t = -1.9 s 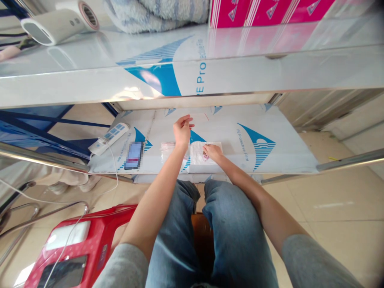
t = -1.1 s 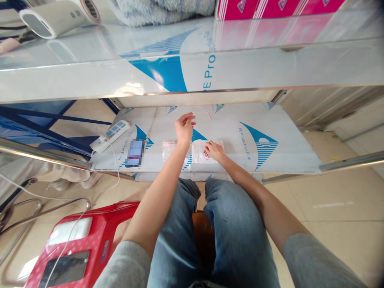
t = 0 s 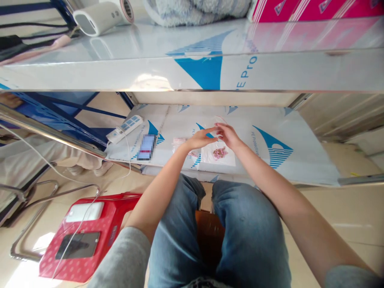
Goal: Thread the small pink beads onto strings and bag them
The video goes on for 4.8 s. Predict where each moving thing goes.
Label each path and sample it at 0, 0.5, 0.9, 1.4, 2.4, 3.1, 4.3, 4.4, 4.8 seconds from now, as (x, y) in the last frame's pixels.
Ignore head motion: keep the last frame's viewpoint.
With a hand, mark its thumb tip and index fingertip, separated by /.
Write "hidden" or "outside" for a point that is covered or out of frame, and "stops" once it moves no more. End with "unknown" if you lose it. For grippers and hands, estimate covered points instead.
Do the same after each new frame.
small clear zip bag: (217, 128) (185, 147) (181, 148) (181, 148) (180, 142) (176, 143) (184, 147) (184, 148) (187, 147)
left hand: (218, 138)/(219, 129) (173, 146)/(172, 152) (175, 149)/(173, 152) (177, 150)/(175, 152) (179, 142)/(177, 142) (175, 140)/(170, 135) (177, 145)/(177, 142) (181, 149)/(182, 145) (183, 151)/(184, 145)
right hand: (218, 122)/(214, 124) (186, 144)/(186, 146) (183, 150)/(184, 152) (183, 151)/(183, 153) (182, 144)/(183, 144) (181, 146)/(180, 143) (190, 149)/(192, 148) (188, 152)/(191, 149) (193, 155)/(192, 156)

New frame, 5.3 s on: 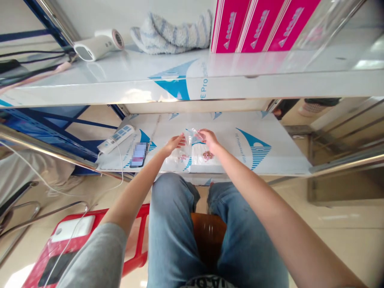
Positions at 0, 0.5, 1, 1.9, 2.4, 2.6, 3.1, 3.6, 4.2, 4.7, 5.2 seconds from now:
small clear zip bag: (192, 138) (208, 133) (202, 145) (205, 144) (203, 143) (200, 142) (202, 131) (204, 130) (204, 125) (206, 122) (205, 126)
left hand: (183, 134)/(186, 140) (202, 130)/(203, 133) (201, 138)/(203, 141) (202, 138)/(200, 140) (202, 135)/(200, 139) (199, 133)/(199, 137) (197, 128)/(198, 131) (196, 126)/(195, 126) (194, 116)/(198, 117) (199, 116)/(201, 115) (200, 121)/(201, 119)
right hand: (199, 132)/(198, 133) (211, 128)/(212, 129) (203, 139)/(204, 144) (208, 135)/(209, 137) (205, 138)/(204, 140) (200, 138)/(203, 143) (207, 126)/(204, 128) (211, 123)/(207, 123) (215, 116)/(207, 119) (218, 116)/(212, 119) (212, 119)/(210, 126)

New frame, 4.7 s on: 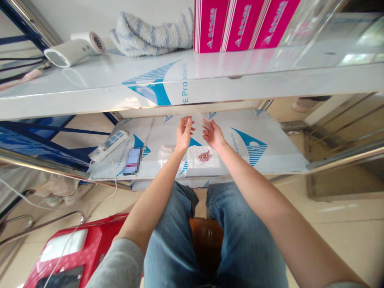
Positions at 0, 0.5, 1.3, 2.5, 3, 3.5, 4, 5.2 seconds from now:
small clear zip bag: (198, 125) (198, 129) (201, 130) (195, 126) (193, 126) (194, 126) (197, 131) (196, 137)
left hand: (190, 119)/(193, 118) (192, 124)/(194, 121) (196, 130)/(199, 119) (187, 131)/(184, 124) (185, 131)/(182, 124) (186, 129)/(183, 124) (191, 132)/(190, 124) (189, 130)/(188, 134)
right hand: (211, 118)/(205, 121) (205, 121)/(203, 128) (207, 122)/(207, 130) (202, 154)/(203, 154) (199, 156)/(202, 157) (202, 156)/(202, 156) (206, 127)/(200, 137) (203, 130)/(206, 137)

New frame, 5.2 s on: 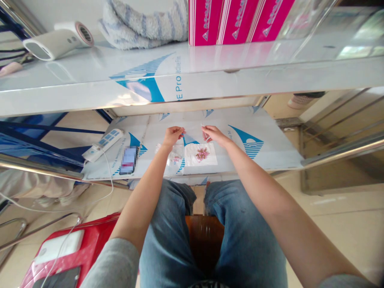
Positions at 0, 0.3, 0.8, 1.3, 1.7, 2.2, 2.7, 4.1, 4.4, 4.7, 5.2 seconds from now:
small clear zip bag: (193, 134) (192, 134) (178, 144) (184, 149) (185, 149) (185, 149) (186, 148) stops
left hand: (186, 128)/(185, 132) (186, 135)/(184, 132) (169, 147)/(165, 141) (163, 159)/(157, 150) (163, 151)/(164, 148) (165, 154)/(165, 151) (164, 154)/(165, 153) (164, 148)/(168, 142) (169, 155)/(171, 150) (169, 154)/(172, 151) (178, 153)/(178, 154)
right hand: (200, 127)/(203, 134) (198, 127)/(202, 133) (186, 136)/(188, 138) (190, 140)/(193, 143) (191, 142)/(193, 144) (191, 143)/(194, 146) (191, 144)/(194, 146) (193, 144)/(196, 147) stops

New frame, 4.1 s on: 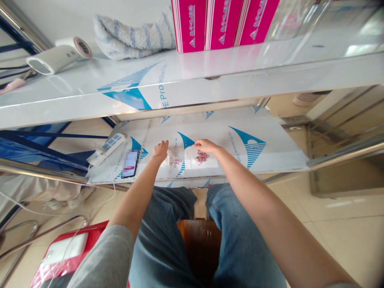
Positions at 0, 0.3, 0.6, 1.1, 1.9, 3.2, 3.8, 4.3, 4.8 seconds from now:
small clear zip bag: (187, 151) (187, 152) (187, 152) (188, 151) (199, 134) (196, 141) (196, 139) (198, 142) (202, 141)
left hand: (164, 151)/(168, 145) (169, 158)/(172, 154) (169, 157)/(172, 154) (178, 156)/(179, 157) (187, 127)/(190, 128) (194, 135)/(195, 136) (196, 132)/(195, 136) (194, 135)/(195, 136) (196, 138)/(197, 137)
right hand: (193, 147)/(196, 150) (192, 148)/(195, 151) (192, 148)/(196, 151) (193, 147)/(196, 150) (203, 129)/(203, 131) (198, 139)/(195, 141) (197, 135)/(197, 140) (198, 135)/(199, 137) (206, 133)/(206, 132)

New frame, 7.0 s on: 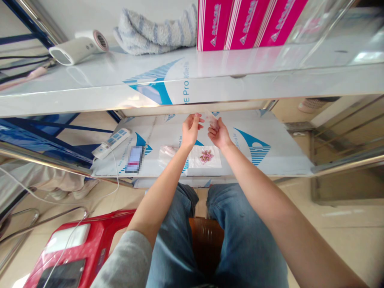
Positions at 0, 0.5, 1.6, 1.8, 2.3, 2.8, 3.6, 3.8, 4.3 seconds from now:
small clear zip bag: (207, 122) (206, 122) (205, 129) (203, 129) (196, 132) (190, 132) stops
left hand: (197, 113)/(202, 115) (202, 116)/(201, 114) (202, 124)/(199, 123) (202, 127)/(200, 125) (191, 127)/(189, 120) (187, 126)/(187, 123) stops
right hand: (219, 114)/(211, 117) (215, 115)/(211, 124) (211, 122)/(216, 129) (209, 122)/(215, 130) (203, 143)/(210, 145) (201, 154)/(207, 154) (203, 157)/(203, 156) (202, 156)/(203, 156) (203, 154)/(202, 153)

